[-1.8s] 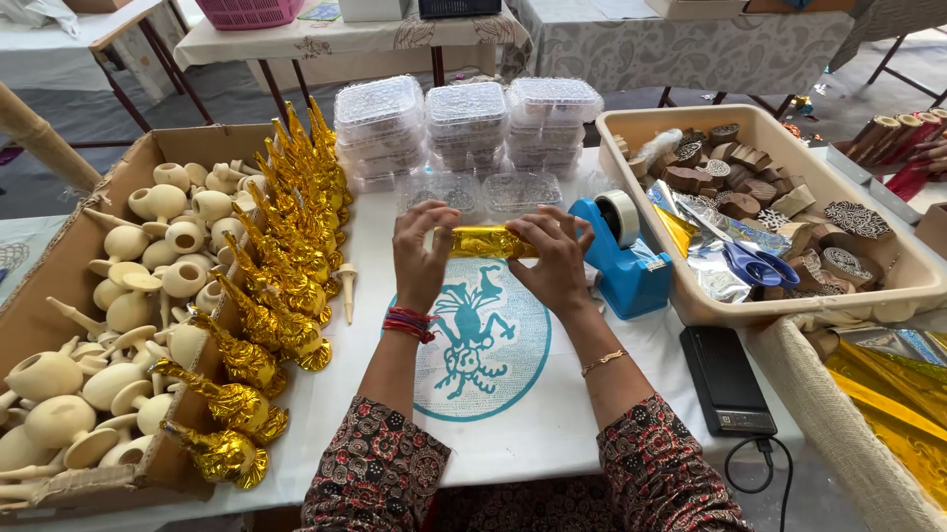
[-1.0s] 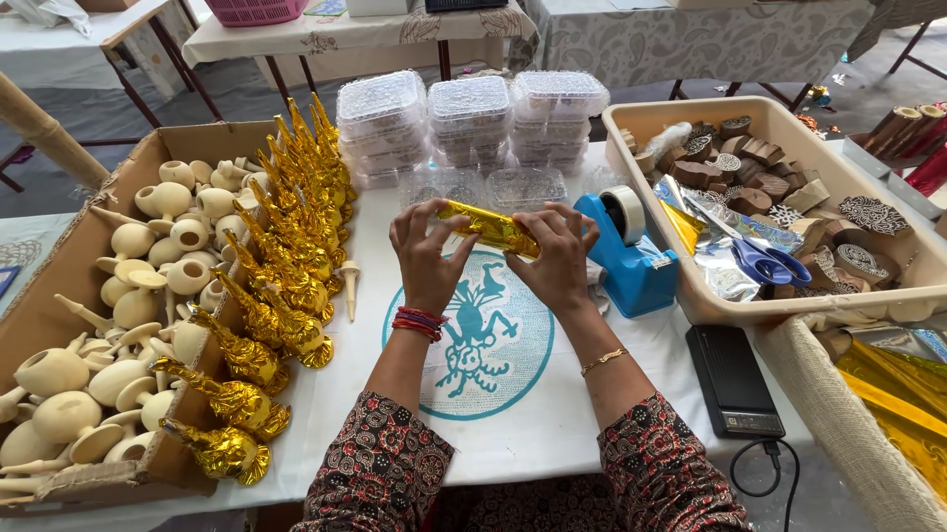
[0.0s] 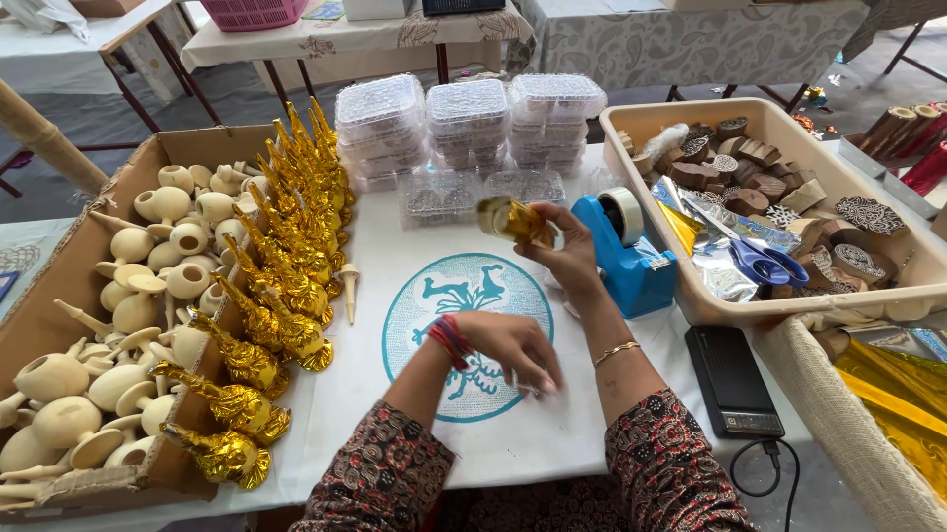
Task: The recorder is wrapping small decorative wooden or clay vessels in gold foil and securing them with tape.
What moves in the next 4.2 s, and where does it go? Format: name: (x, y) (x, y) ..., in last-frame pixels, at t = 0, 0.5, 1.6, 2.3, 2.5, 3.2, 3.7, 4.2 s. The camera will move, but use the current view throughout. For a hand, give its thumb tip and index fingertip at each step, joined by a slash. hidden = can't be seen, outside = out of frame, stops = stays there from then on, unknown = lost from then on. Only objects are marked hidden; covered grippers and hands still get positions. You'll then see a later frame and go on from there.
gold foil-wrapped wooden vessel: (515, 222) (529, 217) (469, 278) (468, 243) (502, 250) (504, 279) (491, 250) (505, 270)
left hand: (549, 387)/(554, 389) (551, 335)/(562, 326) (467, 262)/(486, 257) (489, 267)/(482, 256) (495, 266)/(489, 259) (519, 314)/(527, 300) (502, 279)/(506, 274) (519, 302)/(530, 282)
right hand: (514, 251)/(527, 210) (519, 253)/(528, 208) (483, 273)/(463, 263) (477, 267)/(510, 218) (472, 266)/(501, 248) (498, 307)/(484, 231) (464, 283)/(489, 239) (506, 299)/(488, 250)

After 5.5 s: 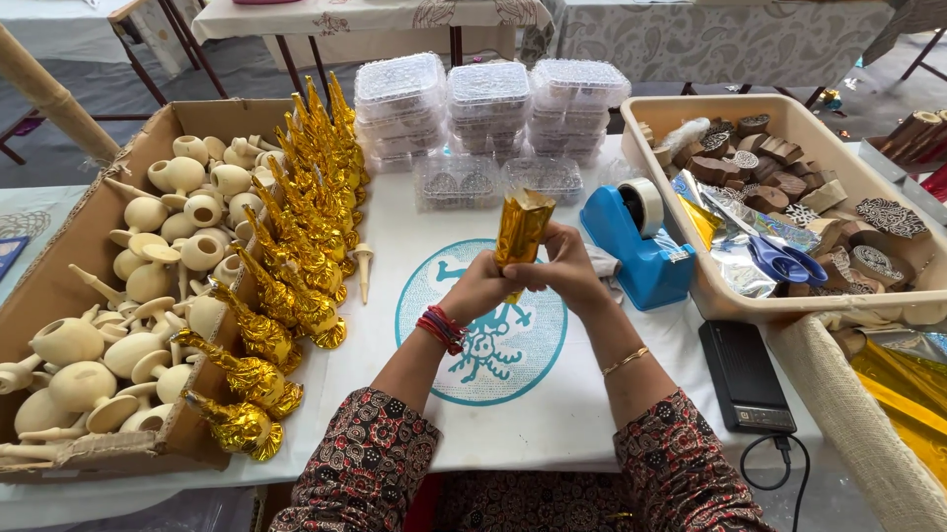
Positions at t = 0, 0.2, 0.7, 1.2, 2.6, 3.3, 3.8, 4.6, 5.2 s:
gold foil-wrapped wooden vessel: (521, 239) (529, 255) (501, 231) (507, 236) (493, 257) (495, 269) (496, 273) (493, 283) (495, 287)
left hand: (529, 276)/(535, 280) (538, 293)/(549, 287) (513, 265)/(519, 259) (522, 270)/(531, 270) (511, 288)/(513, 272) (466, 262)/(471, 247) (487, 261)/(486, 258) (495, 275)/(489, 267) (492, 268)/(489, 268)
right hand: (510, 275)/(509, 245) (531, 288)/(508, 241) (484, 266)/(495, 235) (501, 273)/(500, 243) (498, 293)/(494, 252) (505, 298)/(496, 249) (507, 267)/(500, 256) (498, 264)/(500, 263) (498, 265)/(498, 260)

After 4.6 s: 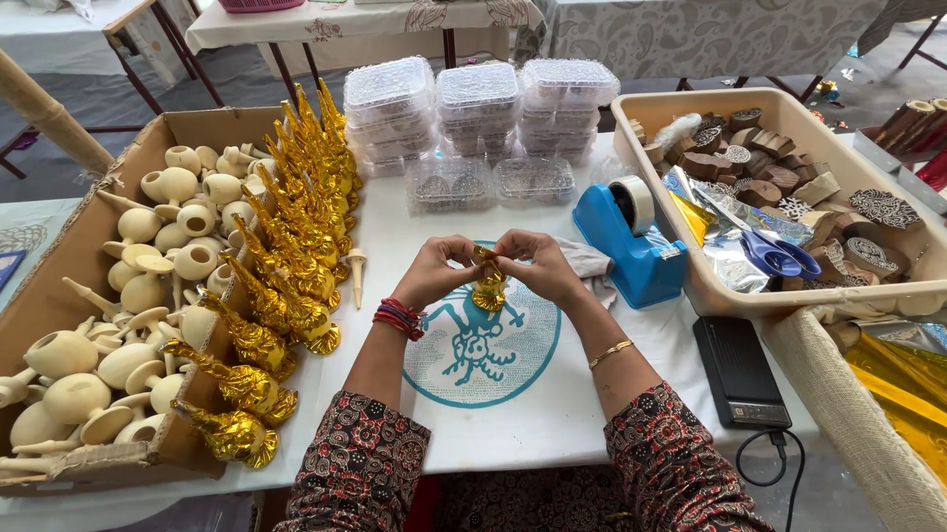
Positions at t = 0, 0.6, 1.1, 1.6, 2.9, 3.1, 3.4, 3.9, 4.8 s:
left hand: (490, 272)/(484, 265) (486, 265)/(483, 266) (490, 272)/(488, 270) (493, 285)/(491, 272) (484, 301)/(484, 270) (484, 302)/(485, 273) (485, 303)/(484, 276) (471, 254)/(480, 257) (486, 246)/(488, 239)
right hand: (493, 262)/(495, 261) (493, 262)/(492, 258) (496, 269)/(499, 259) (504, 283)/(501, 267) (488, 289)/(497, 285) (489, 289)/(500, 281) (487, 289)/(500, 276) (497, 308)/(494, 233) (497, 309)/(484, 251)

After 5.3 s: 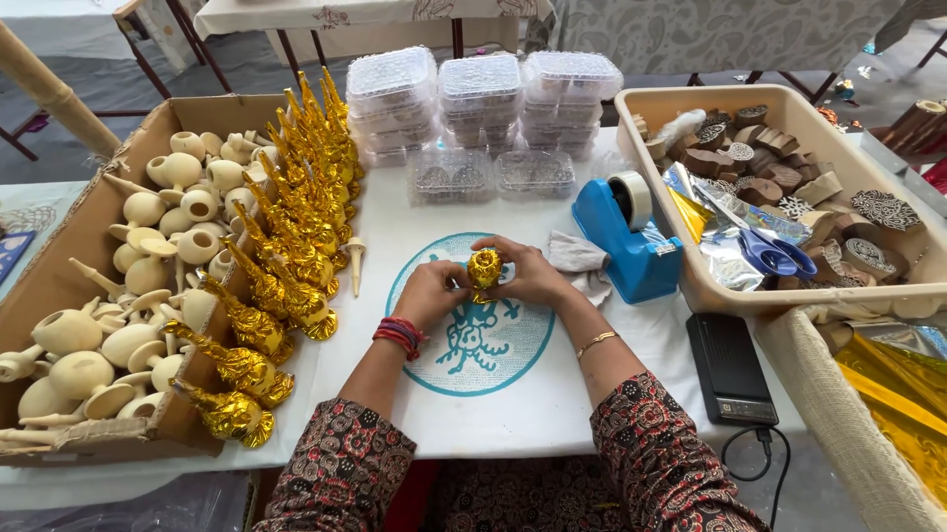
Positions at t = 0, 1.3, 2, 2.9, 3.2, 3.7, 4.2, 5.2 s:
gold foil-wrapped wooden vessel: (484, 273) (494, 248) stops
gold and silver foil sheet: hidden (710, 232) (691, 216) (710, 204) (691, 211) (697, 195) (698, 203) (714, 215)
left hand: (470, 294)/(470, 286) (451, 267)/(463, 258) stops
right hand: (486, 301)/(474, 249) (526, 234)/(527, 204) (696, 213)/(698, 211) (694, 217)/(724, 183) (708, 206)/(721, 181) (723, 185)/(723, 184) (729, 183)/(729, 184) (739, 190)/(744, 172)

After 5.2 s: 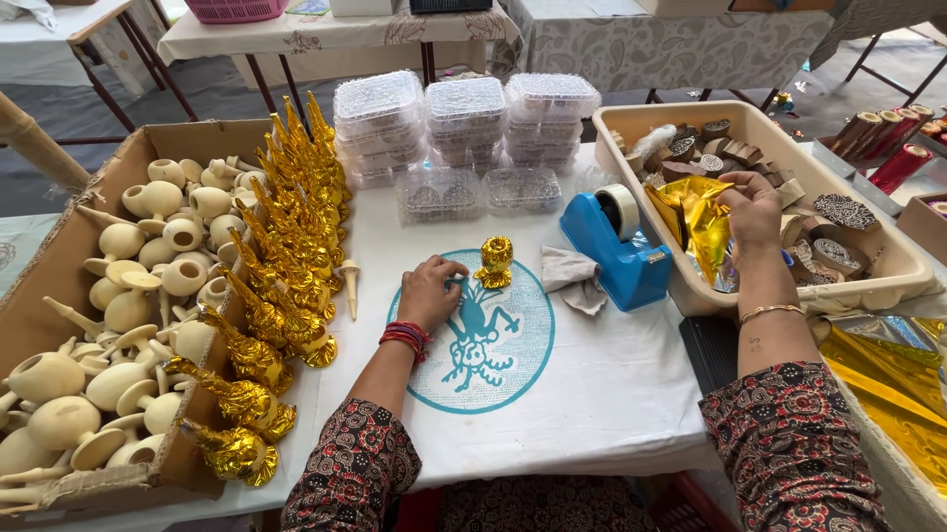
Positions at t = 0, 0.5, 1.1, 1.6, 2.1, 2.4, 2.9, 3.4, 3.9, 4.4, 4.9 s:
gold foil-wrapped wooden vessel: (496, 263) (496, 263) (496, 263) (496, 248) (504, 241) (500, 243) (500, 242) (491, 249) (433, 244) (402, 241) (405, 240)
gold and silver foil sheet: (698, 219) (738, 205) (613, 209) (564, 204) (514, 180) (510, 194) (523, 169) (529, 186) (516, 183) (539, 179) (511, 227)
left hand: (454, 284)/(465, 275) (455, 284)/(466, 275) (470, 287)/(475, 265) (467, 274)/(475, 256) (466, 256)/(473, 259) (468, 257)/(473, 261) (471, 261)/(475, 264) (494, 276)/(470, 225) (448, 252)/(413, 210) (410, 249)/(377, 209) (396, 247)/(357, 202)
right hand: (717, 194)/(720, 178) (763, 133)/(763, 124) (505, 257)/(525, 215) (492, 265)/(505, 233) (504, 264)/(503, 224) (500, 265)/(499, 223) (499, 266)/(497, 222) (483, 265)/(503, 228) (482, 245)/(499, 224) (491, 234)/(505, 219) (482, 275)/(478, 274)

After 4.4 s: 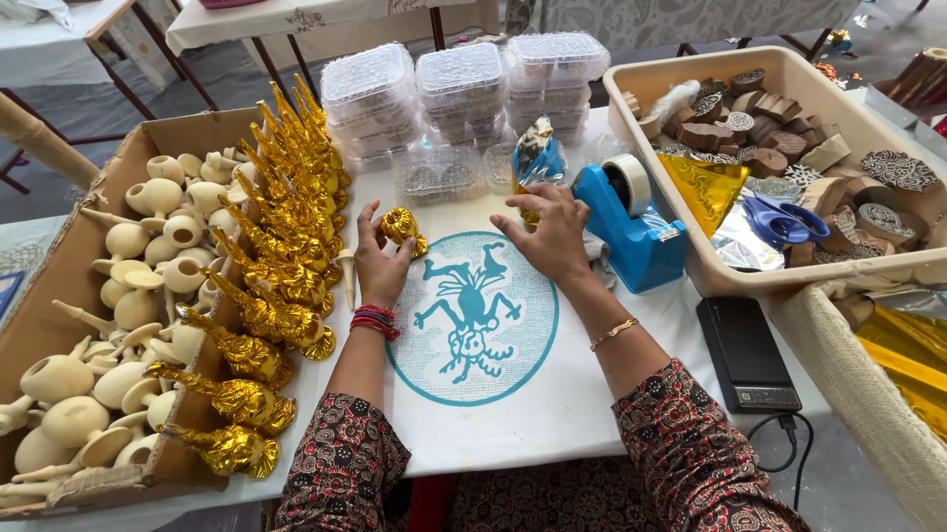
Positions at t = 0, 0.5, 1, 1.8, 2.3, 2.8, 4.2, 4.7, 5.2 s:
gold and silver foil sheet: (537, 163) (510, 215) (460, 246) (492, 244) (490, 239) stops
pointed wooden lid peg: (348, 275) hidden hidden hidden (490, 220) (461, 249) (458, 246) (474, 257) (489, 258)
left hand: (413, 240)/(376, 200) (398, 238)/(355, 195) (377, 265)/(372, 234) (367, 262)/(365, 240) (502, 242)/(503, 197) (465, 261)/(458, 233) (464, 254)/(458, 242) (464, 256)/(459, 254) (485, 264)/(483, 253)
right hand: (492, 222)/(508, 205) (486, 265)/(481, 264) (493, 297)/(464, 290) (489, 309)/(499, 265) (489, 306)/(487, 289) (496, 303)/(482, 259) (479, 321)/(477, 295) (492, 272)/(476, 256) (511, 281)/(509, 266)

